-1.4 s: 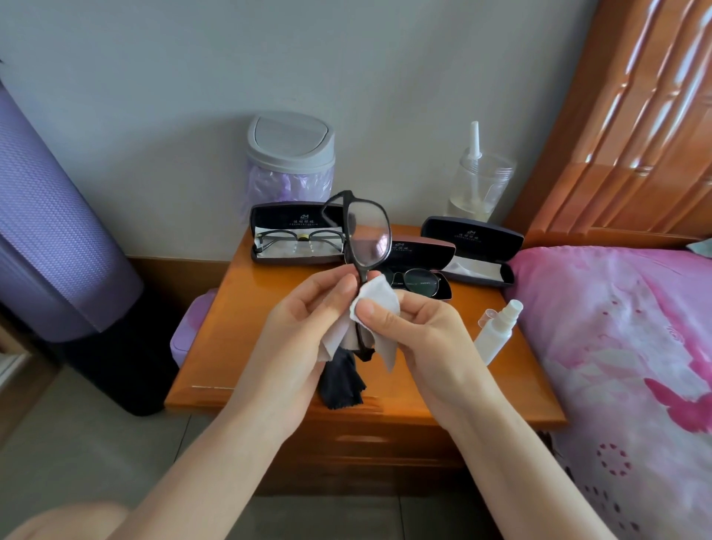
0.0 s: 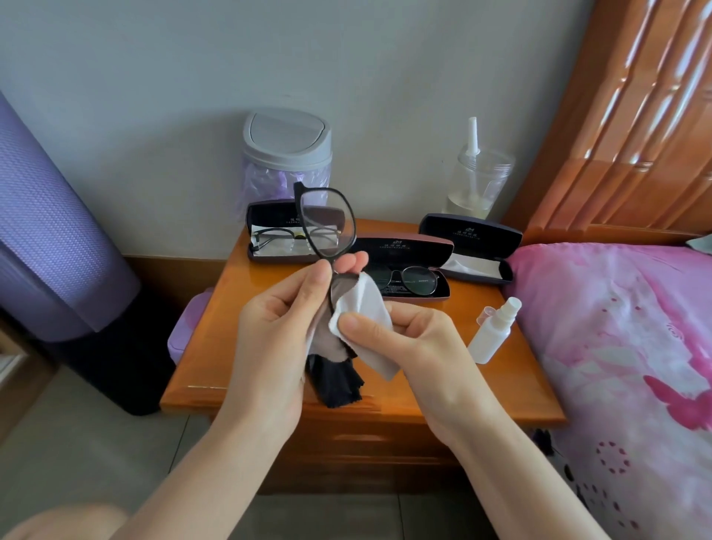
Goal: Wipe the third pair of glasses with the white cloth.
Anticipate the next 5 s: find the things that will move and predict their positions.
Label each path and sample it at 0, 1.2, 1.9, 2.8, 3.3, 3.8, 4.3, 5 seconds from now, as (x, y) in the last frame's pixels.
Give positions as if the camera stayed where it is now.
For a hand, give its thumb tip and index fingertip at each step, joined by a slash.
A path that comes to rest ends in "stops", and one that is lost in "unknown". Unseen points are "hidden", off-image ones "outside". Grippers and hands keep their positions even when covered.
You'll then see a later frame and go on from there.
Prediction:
black-framed glasses: (333, 267) (330, 268) (356, 275) (327, 263) (362, 277) (346, 274) (343, 269) (355, 277)
white cleaning cloth: (358, 317) (351, 321) (376, 310) (356, 336) (367, 329) (362, 331) (361, 335) (384, 322)
left hand: (325, 269)/(356, 255) (318, 266)/(345, 259) (350, 280)/(372, 271) (314, 264)/(344, 253) (352, 276)/(386, 278) (336, 272)/(364, 268) (332, 268)/(363, 264) (347, 275)/(376, 272)
right hand: (348, 319)/(332, 320) (341, 323)/(325, 322) (365, 295)/(342, 297) (345, 330)/(331, 328) (363, 305)/(339, 305) (347, 323)/(330, 316) (345, 331)/(328, 330) (381, 308)/(363, 313)

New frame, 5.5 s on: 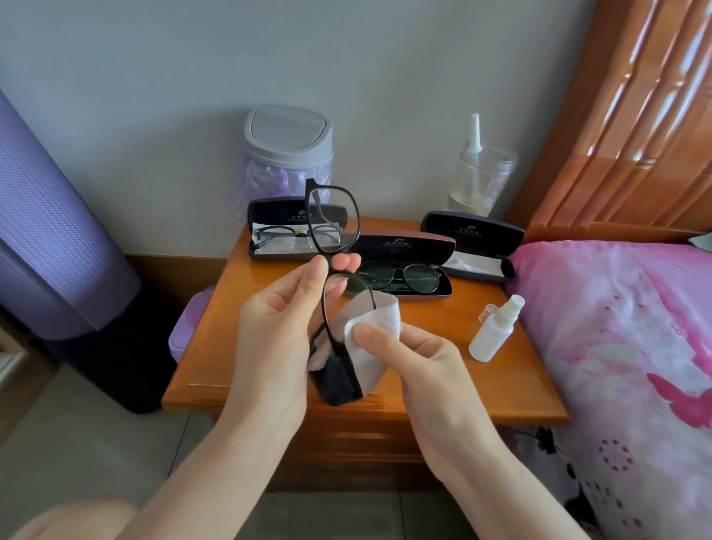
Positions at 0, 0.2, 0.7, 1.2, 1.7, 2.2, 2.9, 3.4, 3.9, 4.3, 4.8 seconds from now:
black-framed glasses: (333, 264) (352, 275) (373, 283) (341, 267) (371, 280) (343, 271) (343, 273) (369, 284) (352, 277) (334, 269) (331, 266)
white cleaning cloth: (367, 334) (361, 340) (384, 329) (360, 344) (381, 326) (366, 348) (361, 347) (372, 332) (381, 328) (361, 348) (394, 329)
left hand: (320, 261)/(350, 256) (339, 269)/(374, 273) (365, 281)/(387, 277) (330, 263)/(364, 267) (361, 279)/(388, 277) (334, 266)/(364, 268) (332, 268)/(364, 270) (358, 282)/(384, 282) (340, 275)/(371, 274) (321, 266)/(348, 261) (318, 263)/(352, 264)
right hand: (361, 323)/(337, 332) (347, 331)/(330, 333) (374, 309)/(347, 309) (348, 339)/(333, 341) (376, 308)/(349, 306) (350, 339)/(339, 346) (339, 339)/(335, 341) (365, 312)/(341, 311) (382, 306)/(355, 315) (357, 335)/(332, 344) (404, 320)/(373, 321)

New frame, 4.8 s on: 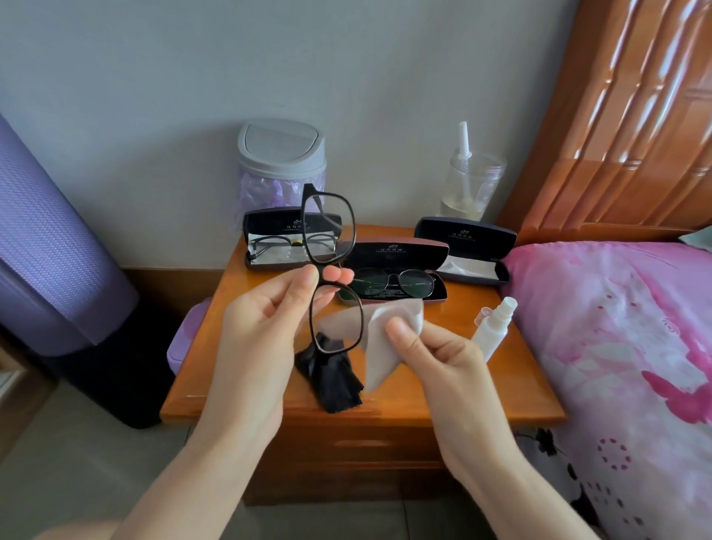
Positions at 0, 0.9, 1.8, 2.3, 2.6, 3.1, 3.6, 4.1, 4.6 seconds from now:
black-framed glasses: (324, 274) (393, 327) (398, 322) (403, 331) (403, 330) (391, 317) (391, 318) (393, 315) (386, 315)
white cleaning cloth: (387, 334) (415, 324) (418, 320) (427, 305) (432, 295) (416, 316) (426, 288) (423, 303) (422, 303)
left hand: (310, 272)/(344, 271) (395, 329)/(414, 334) (404, 326)/(430, 315) (408, 336)/(429, 329) (410, 336)/(427, 325) (397, 321)/(416, 305) (393, 323)/(406, 308) (394, 316)/(411, 301) (385, 311)/(405, 309)
right hand: (396, 325)/(366, 327) (401, 325)/(384, 316) (411, 312)/(389, 313) (416, 286)/(401, 295) (428, 279)/(406, 288) (404, 309)/(384, 309) (427, 272)/(402, 277) (423, 285)/(397, 290) (419, 292)/(397, 299)

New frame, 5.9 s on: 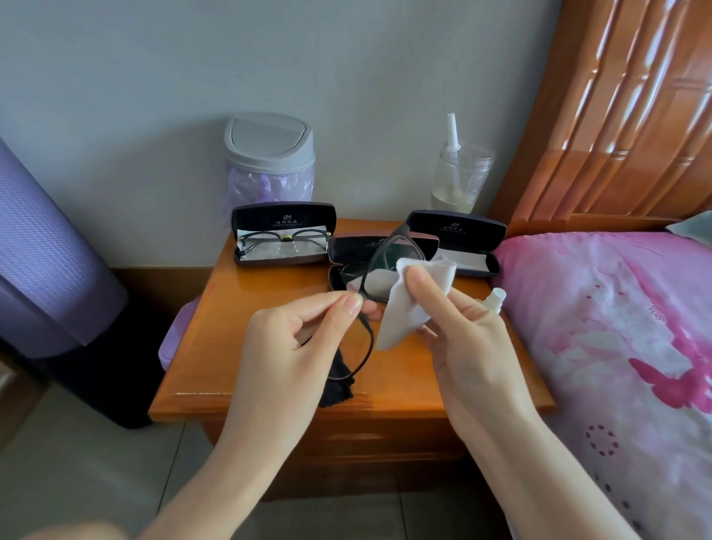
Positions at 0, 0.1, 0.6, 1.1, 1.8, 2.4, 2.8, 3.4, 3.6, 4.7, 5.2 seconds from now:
black-framed glasses: (365, 303) (364, 301) (371, 304) (369, 305) (372, 311) (375, 310) (371, 309) (379, 314) (376, 310) (361, 300) (332, 280)
white cleaning cloth: (409, 295) (402, 301) (393, 298) (409, 304) (392, 303) (410, 279) (413, 288) (411, 280) (402, 290) (407, 309) (390, 341)
left hand: (362, 299)/(386, 299) (361, 297)/(383, 295) (372, 311)/(389, 290) (369, 302)/(382, 286) (373, 317)/(389, 293) (377, 316)/(386, 294) (375, 311)/(386, 299) (383, 318)/(394, 299) (377, 318)/(387, 293) (360, 297)/(380, 295) (323, 273)/(346, 281)
right hand: (415, 279)/(386, 292) (407, 286)/(379, 299) (378, 291)/(359, 301) (393, 307)/(385, 295) (384, 289)/(369, 289) (423, 254)/(399, 262) (423, 270)/(397, 280) (411, 256)/(387, 256) (396, 272)/(376, 275) (414, 297)/(385, 305) (370, 319)/(375, 327)

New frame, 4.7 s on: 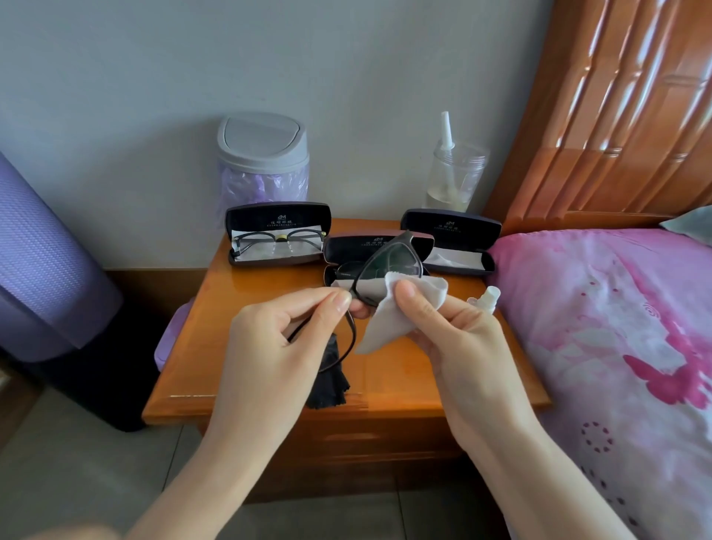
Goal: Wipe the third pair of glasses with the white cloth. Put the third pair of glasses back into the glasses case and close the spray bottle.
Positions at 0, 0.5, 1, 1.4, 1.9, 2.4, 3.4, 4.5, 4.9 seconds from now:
black-framed glasses: (354, 299) (324, 280) (327, 293) (345, 301) (345, 300) (353, 291) (363, 272) (456, 244) (449, 252)
white cleaning cloth: (397, 308) (383, 341) (387, 348) stops
left hand: (352, 297)/(372, 295) (315, 273)/(338, 281) (325, 285)/(340, 297) (337, 300)/(353, 298) (339, 301)/(352, 288) (347, 279)/(356, 267) (274, 248)/(317, 241) (444, 323)/(447, 284) (452, 330)/(453, 286)
right hand: (407, 296)/(378, 304) (364, 319)/(370, 327) (430, 240)/(412, 262) (415, 256)/(393, 259) (419, 277)/(405, 270) (437, 262)/(417, 269) (446, 260)/(422, 255) (495, 237)/(486, 236) (488, 245)/(477, 241)

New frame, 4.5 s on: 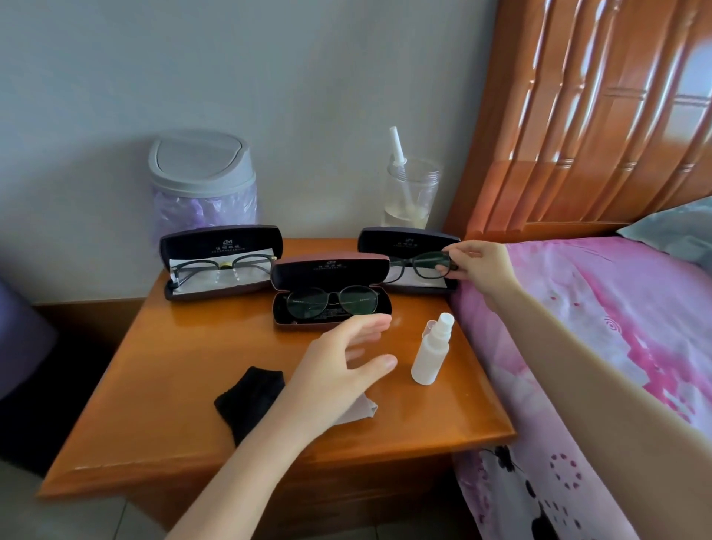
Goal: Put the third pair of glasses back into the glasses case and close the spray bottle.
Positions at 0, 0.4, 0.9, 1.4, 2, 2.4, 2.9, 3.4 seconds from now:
clear spray bottle cap: (429, 328) (429, 328) (429, 328) (435, 318) (445, 301) (437, 321) stops
left hand: (396, 356)/(399, 311) (406, 362)/(406, 313) (434, 372)/(418, 306) (451, 364)/(437, 316) (442, 351)/(433, 320) (439, 351)/(429, 314) (440, 348)/(433, 315) (443, 344)/(432, 309)
right hand: (455, 253)/(446, 252) (448, 262)/(438, 258) (437, 310)/(419, 296) (430, 342)/(412, 330) (447, 310)/(439, 289) (433, 322)/(423, 301) (438, 323)/(425, 307) (438, 329)/(425, 304)

